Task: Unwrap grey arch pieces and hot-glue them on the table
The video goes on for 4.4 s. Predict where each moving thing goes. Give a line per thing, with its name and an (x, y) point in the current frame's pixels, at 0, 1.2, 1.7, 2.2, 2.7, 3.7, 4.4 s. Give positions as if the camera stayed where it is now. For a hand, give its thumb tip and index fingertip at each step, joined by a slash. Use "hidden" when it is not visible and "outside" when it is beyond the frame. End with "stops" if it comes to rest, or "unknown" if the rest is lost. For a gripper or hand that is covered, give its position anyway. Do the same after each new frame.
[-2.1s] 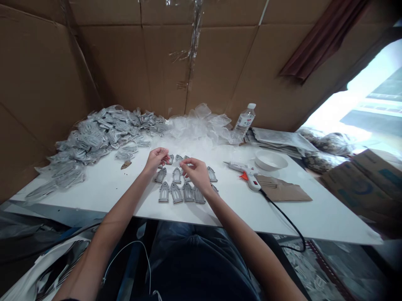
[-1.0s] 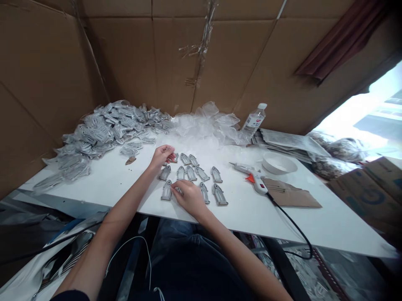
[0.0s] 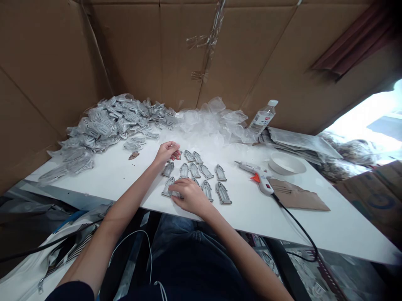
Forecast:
left hand: (180, 144)/(180, 149) (191, 156)/(185, 160) (193, 161)/(187, 164) (193, 162)/(186, 164) (195, 167)/(188, 169) (195, 168)/(188, 171) (197, 172)/(191, 174)
right hand: (173, 196)/(168, 191) (194, 165)/(193, 165) (202, 164)/(199, 166) (204, 190)/(200, 193) (200, 175)/(199, 172) (214, 182)/(214, 186) (201, 173)/(200, 177)

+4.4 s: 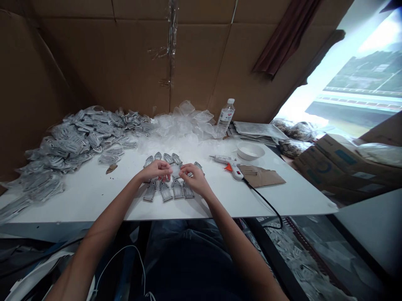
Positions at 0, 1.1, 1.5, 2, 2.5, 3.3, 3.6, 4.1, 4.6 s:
left hand: (175, 171)/(170, 175) (174, 171)/(169, 174) (172, 168)/(167, 172) (171, 168)/(167, 172) (172, 165)/(167, 170) (163, 154)/(161, 161) (162, 154)/(160, 160) (163, 154)/(162, 160) (157, 152)/(157, 157)
right hand: (179, 172)/(179, 176) (188, 169)/(188, 173) (210, 180)/(208, 182) (210, 189)/(208, 192) (180, 165)/(181, 164) (179, 151)/(181, 152) (178, 160)/(178, 158) (170, 155)/(170, 154) (169, 151)/(169, 148)

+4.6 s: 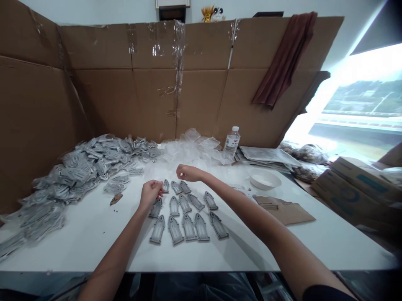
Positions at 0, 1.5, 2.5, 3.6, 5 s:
left hand: (163, 180)/(163, 186) (164, 181)/(165, 186) (161, 179)/(162, 183) (151, 175)/(153, 179) (146, 174)/(147, 180)
right hand: (175, 179)/(175, 176) (163, 178)/(165, 179) (160, 173)/(161, 170) (161, 179)/(164, 180) (153, 190)/(154, 187)

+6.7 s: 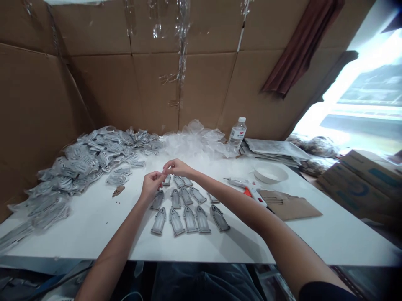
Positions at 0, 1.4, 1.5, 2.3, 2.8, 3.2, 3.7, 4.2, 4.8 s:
white hot glue gun with orange trigger: (251, 187) (251, 189) (250, 188) (256, 185) (260, 181) (260, 180) (260, 179) (256, 181) (255, 182)
clear plastic wrapper: hidden hidden hidden (226, 184) (226, 184) (234, 184) (232, 160) (230, 162) (227, 161)
left hand: (166, 171)/(164, 178) (191, 169)/(190, 167) (199, 173)/(199, 172) (210, 187)/(214, 184) (228, 182)/(221, 177) (234, 175)/(230, 179) (221, 164)/(216, 166) (222, 155)/(218, 163) (222, 161)/(216, 164)
right hand: (159, 171)/(163, 172) (241, 196)/(249, 190) (242, 196)/(250, 189) (250, 194)/(257, 187) (253, 189)/(261, 184) (253, 188)/(261, 184) (255, 187)/(261, 185) (251, 190)/(256, 185) (250, 194)/(255, 185)

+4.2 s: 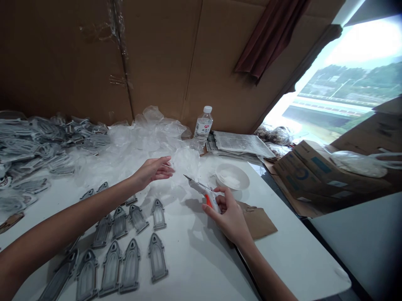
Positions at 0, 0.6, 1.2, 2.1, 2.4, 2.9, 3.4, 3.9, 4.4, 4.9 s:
white hot glue gun with orange trigger: (209, 193) (207, 195) (207, 194) (209, 192) (208, 192) (213, 191) (215, 192) (204, 189) (198, 186) (191, 193)
clear plastic wrapper: (186, 163) (181, 162) (166, 128) (146, 123) stops
clear plastic wrapper: hidden hidden hidden (168, 179) (169, 180) (187, 131) (184, 132) hidden hidden hidden
left hand: (173, 156)/(170, 165) (173, 165)/(168, 167) (157, 129)/(152, 133) (157, 183)/(158, 169) (162, 186)/(165, 175) (181, 140)/(185, 140) (184, 121)/(185, 117) (140, 240)/(147, 221) (155, 258)/(164, 224) (155, 254)/(164, 222)
right hand: (203, 202)/(213, 193) (201, 208)/(210, 194) (202, 211)/(212, 194) (204, 204)/(215, 190) (204, 204)/(214, 191) (207, 202)/(217, 190) (208, 202)/(218, 190) (198, 207)/(212, 191) (195, 205)/(205, 188) (192, 212)/(198, 195)

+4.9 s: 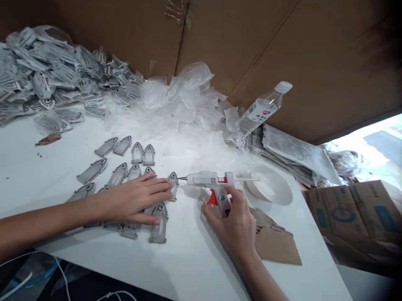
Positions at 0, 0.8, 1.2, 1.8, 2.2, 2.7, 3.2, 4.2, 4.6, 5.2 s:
white hot glue gun with orange trigger: (215, 182) (214, 182) (213, 183) (211, 183) (210, 182) (210, 182) (213, 182) (210, 188) stops
left hand: (160, 221)/(176, 197) (158, 220)/(177, 200) (159, 221)/(174, 199) (159, 218)/(167, 202) (159, 219)/(166, 202) (159, 219)/(166, 202) (158, 219)/(166, 203) (157, 216)/(165, 200) stops

